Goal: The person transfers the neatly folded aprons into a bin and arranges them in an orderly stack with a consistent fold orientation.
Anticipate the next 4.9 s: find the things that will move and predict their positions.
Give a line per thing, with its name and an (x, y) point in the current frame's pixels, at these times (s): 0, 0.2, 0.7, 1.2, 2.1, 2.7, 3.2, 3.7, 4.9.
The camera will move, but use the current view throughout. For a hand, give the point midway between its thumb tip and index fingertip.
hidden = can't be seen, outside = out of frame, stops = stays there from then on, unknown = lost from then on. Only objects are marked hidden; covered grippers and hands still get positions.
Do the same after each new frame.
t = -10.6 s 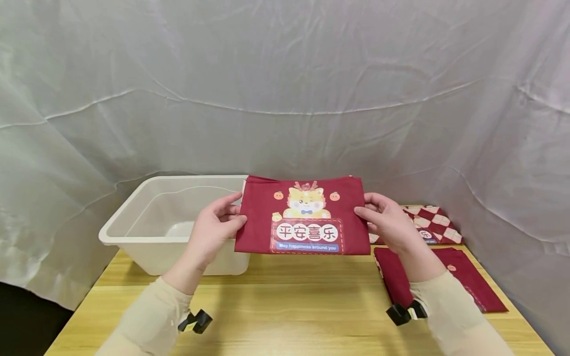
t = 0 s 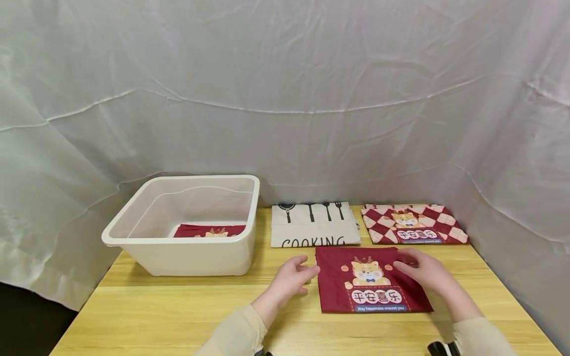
red folded apron with cartoon tiger print: (371, 280) (371, 280) (371, 280) (371, 279) (368, 280) (366, 280) (366, 277) (367, 270) (366, 267)
right hand: (397, 257) (407, 257) (416, 263) (412, 267) (410, 267) (406, 265) (407, 262) (407, 255) (409, 252)

